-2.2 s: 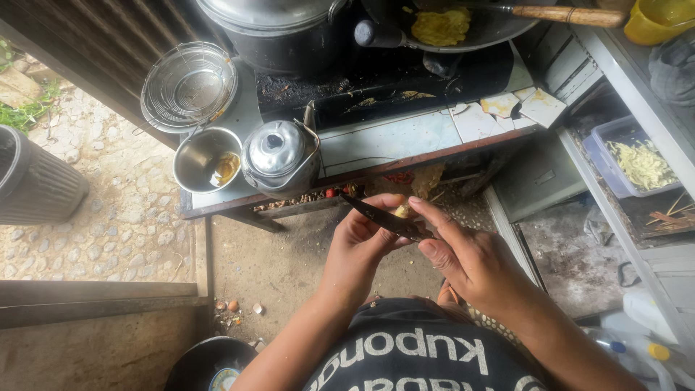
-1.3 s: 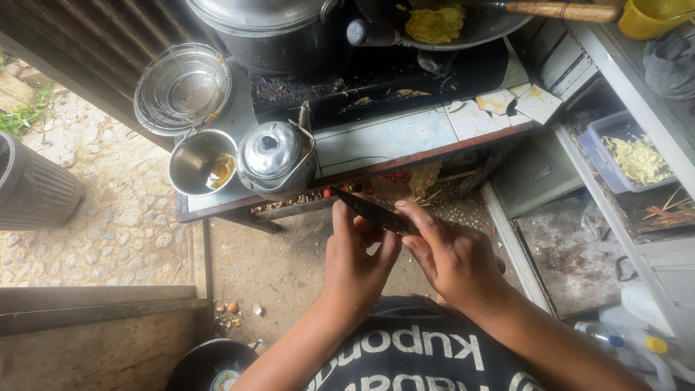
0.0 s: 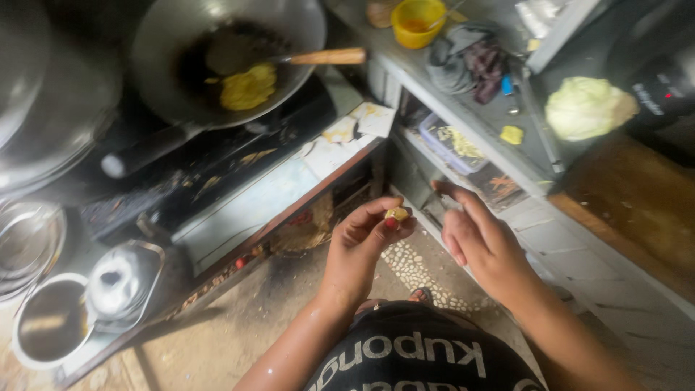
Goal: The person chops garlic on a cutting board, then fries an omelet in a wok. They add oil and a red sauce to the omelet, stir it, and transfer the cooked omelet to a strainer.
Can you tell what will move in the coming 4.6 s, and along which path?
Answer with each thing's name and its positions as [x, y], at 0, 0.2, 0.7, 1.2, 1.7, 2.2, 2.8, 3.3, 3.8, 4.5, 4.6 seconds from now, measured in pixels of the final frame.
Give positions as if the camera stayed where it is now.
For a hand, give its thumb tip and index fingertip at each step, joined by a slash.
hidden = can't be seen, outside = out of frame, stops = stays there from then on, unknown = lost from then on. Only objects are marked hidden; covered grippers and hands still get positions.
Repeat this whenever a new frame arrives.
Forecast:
dark-bladed kitchen knife: [447, 201] [466, 195] [554, 114] [687, 220] [663, 196] [644, 154] [643, 152] [637, 152] [642, 143] stops
garlic clove: [396, 214] [468, 188] [554, 120] [618, 117] [634, 127] [649, 137] [650, 139] [652, 135] [644, 138] stops
left hand: [394, 223]/[397, 205] [462, 199]/[443, 174] [551, 127]/[545, 93] [614, 121]/[624, 113] [653, 137]/[663, 136] [645, 132]/[658, 130] [638, 137]/[649, 133] [642, 132]/[654, 125] [630, 137]/[654, 128] stops
right hand: [450, 218]/[437, 187] [495, 222]/[494, 181] [565, 133]/[559, 116] [687, 218]/[671, 216] [643, 210]/[652, 208] [625, 188]/[649, 172] [618, 185]/[650, 161] [614, 185]/[645, 162] [620, 177]/[649, 156] [619, 171]/[644, 152] [624, 169]/[647, 151]

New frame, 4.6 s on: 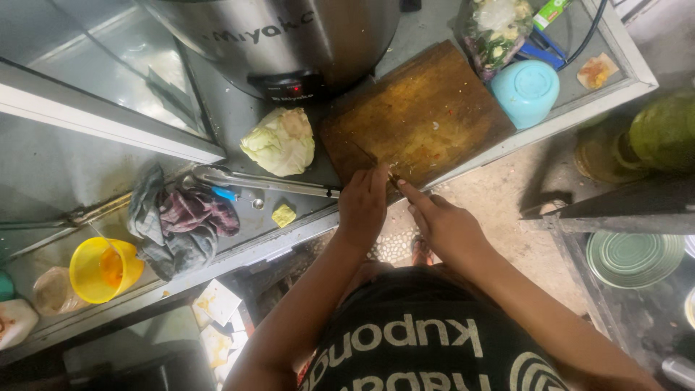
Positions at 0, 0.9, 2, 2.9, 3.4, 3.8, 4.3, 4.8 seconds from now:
dark-bladed kitchen knife: [391, 176] [388, 174] [389, 177] [387, 176] [394, 167] [405, 161] [400, 169] [399, 170]
left hand: [381, 183]/[385, 162] [382, 183]/[386, 163] [380, 182]/[382, 164] [380, 181]/[381, 164] [367, 172]/[371, 157] [389, 174]/[384, 153] [390, 171]/[390, 157] [386, 169]/[387, 162]
right hand: [411, 212]/[403, 180] [407, 210]/[399, 178] [408, 210]/[400, 180] [407, 210]/[398, 179] [417, 193]/[407, 170] [426, 191]/[419, 167] [419, 200]/[415, 175] [420, 207]/[412, 175]

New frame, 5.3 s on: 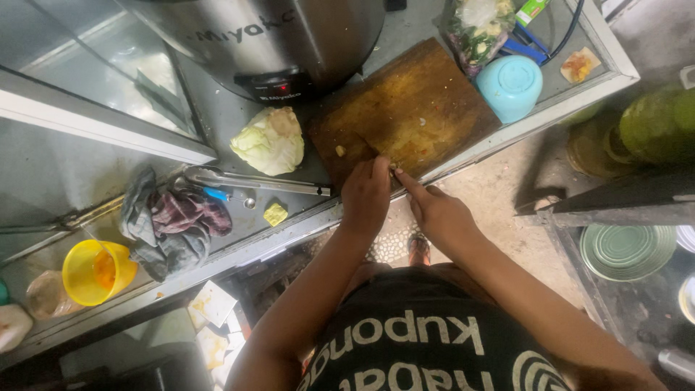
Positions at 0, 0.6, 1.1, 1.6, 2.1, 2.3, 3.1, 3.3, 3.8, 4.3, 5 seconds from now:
dark-bladed kitchen knife: [392, 167] [391, 166] [388, 166] [389, 163] [395, 161] [390, 160] [392, 166] [393, 161] [386, 153] [387, 153] [393, 152]
right hand: [410, 202]/[401, 170] [407, 202]/[399, 167] [406, 203]/[399, 167] [406, 203]/[401, 167] [414, 192]/[409, 164] [409, 196]/[407, 166] [408, 198]/[406, 168] [408, 196]/[406, 165] [405, 191]/[401, 159] [407, 192]/[403, 160] [415, 177]/[410, 151]

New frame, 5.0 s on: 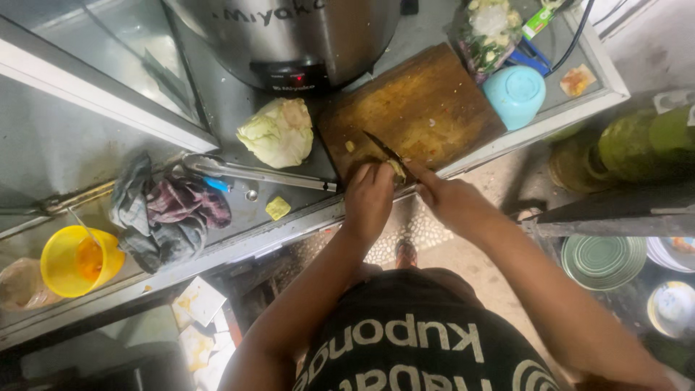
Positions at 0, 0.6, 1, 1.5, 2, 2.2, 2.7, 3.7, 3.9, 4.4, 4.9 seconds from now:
garlic clove: [396, 168] [396, 172] [403, 190] [403, 190] hidden hidden hidden hidden hidden hidden hidden
left hand: [388, 175]/[391, 175] [390, 175]/[389, 165] [367, 184]/[365, 166] outside/[176, 390] outside outside outside outside outside outside outside
right hand: [419, 187]/[414, 160] [422, 190]/[414, 162] [414, 192]/[407, 163] [264, 319]/[259, 306] outside outside outside outside outside outside outside/[21, 388]

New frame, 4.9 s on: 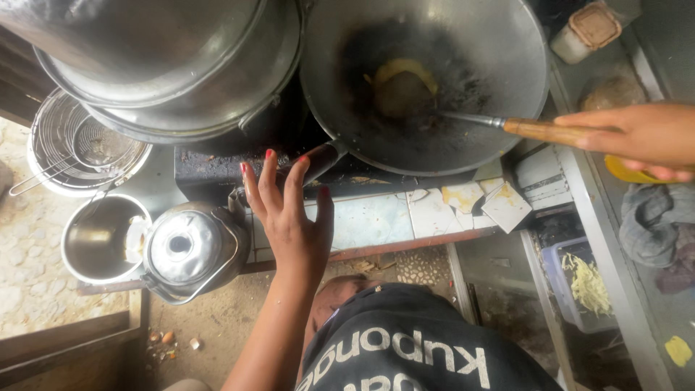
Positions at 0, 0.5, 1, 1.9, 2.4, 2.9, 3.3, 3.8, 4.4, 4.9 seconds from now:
metal spatula with wooden handle: [505, 124] [548, 102] [489, 108] [507, 117] [499, 102] [469, 102] [454, 123] [494, 66] [440, 121] [510, 232]
yellow omelet: [403, 83] [405, 98] [405, 68] [404, 56] [406, 44] [377, 49] [393, 45] [388, 42] [368, 36] [430, 73]
left hand: [319, 192]/[303, 161] [320, 191]/[304, 161] [318, 192]/[299, 161] [309, 186]/[288, 160] [305, 185]/[292, 161] [304, 187]/[290, 163] [306, 186]/[293, 167] [309, 189]/[297, 169] [320, 201]/[298, 175] [303, 249]/[269, 222]
right hand: [588, 146]/[574, 123] [654, 120]/[627, 84] [563, 127]/[548, 108] [563, 149]/[553, 126] [547, 130]/[537, 107] [519, 138]/[515, 112] [495, 159]/[489, 134] [553, 120]/[558, 88] [487, 155]/[490, 139] [567, 286]/[567, 262]

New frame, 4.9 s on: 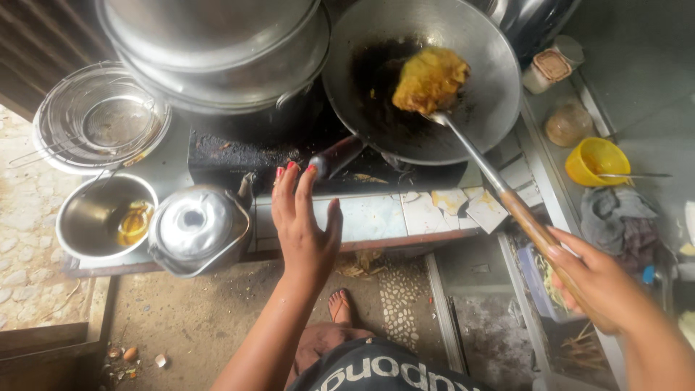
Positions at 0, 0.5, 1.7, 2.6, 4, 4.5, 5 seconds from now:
metal spatula with wooden handle: [506, 195] [519, 223] [105, 138] [71, 165] hidden hidden hidden
yellow omelet: [430, 80] [349, 89] [99, 135] [99, 135] hidden hidden hidden
small steel bowl: [106, 217] [106, 217] [106, 217] [86, 265] hidden hidden hidden
left hand: [331, 205]/[309, 171] [235, 388]/[180, 361] [4, 312]/outside [73, 303]/[47, 293] outside [547, 384]/[572, 369] [513, 390]/[531, 375]
right hand: [550, 252]/[548, 237] [591, 312]/[577, 278] [130, 172]/[140, 153] [130, 210]/[134, 208] outside outside outside

